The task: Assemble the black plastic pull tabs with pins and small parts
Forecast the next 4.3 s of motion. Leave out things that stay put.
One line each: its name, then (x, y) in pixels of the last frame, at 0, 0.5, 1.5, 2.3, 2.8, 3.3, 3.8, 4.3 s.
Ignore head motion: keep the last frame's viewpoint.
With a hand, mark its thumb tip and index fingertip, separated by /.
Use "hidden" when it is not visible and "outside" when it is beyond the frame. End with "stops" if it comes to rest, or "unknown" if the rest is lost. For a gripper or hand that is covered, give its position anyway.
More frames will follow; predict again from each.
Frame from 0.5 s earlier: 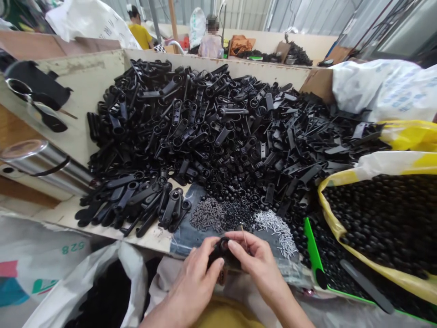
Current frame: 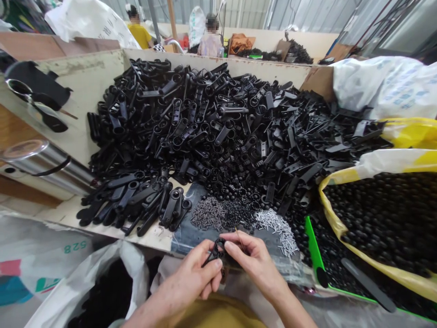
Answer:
black plastic pull tab: (216, 251) (216, 258) (214, 262) (200, 232) (198, 234) (193, 235) (165, 238) (206, 241)
thin metal pick tool: (242, 248) hidden hidden (252, 242) (233, 243) (216, 245) (200, 246) hidden
left hand: (229, 257)/(221, 256) (221, 265)/(219, 260) (223, 261)/(221, 253) (196, 231)/(200, 235) (204, 233)/(203, 237) (203, 231)/(201, 236) (186, 231)/(181, 231) (223, 239)/(220, 246)
right hand: (225, 243)/(219, 239) (218, 249)/(215, 245) (223, 254)/(211, 240) (243, 237)/(235, 239) (222, 235)/(216, 240) (215, 238)/(213, 242) (205, 244)/(203, 248) (250, 232)/(244, 236)

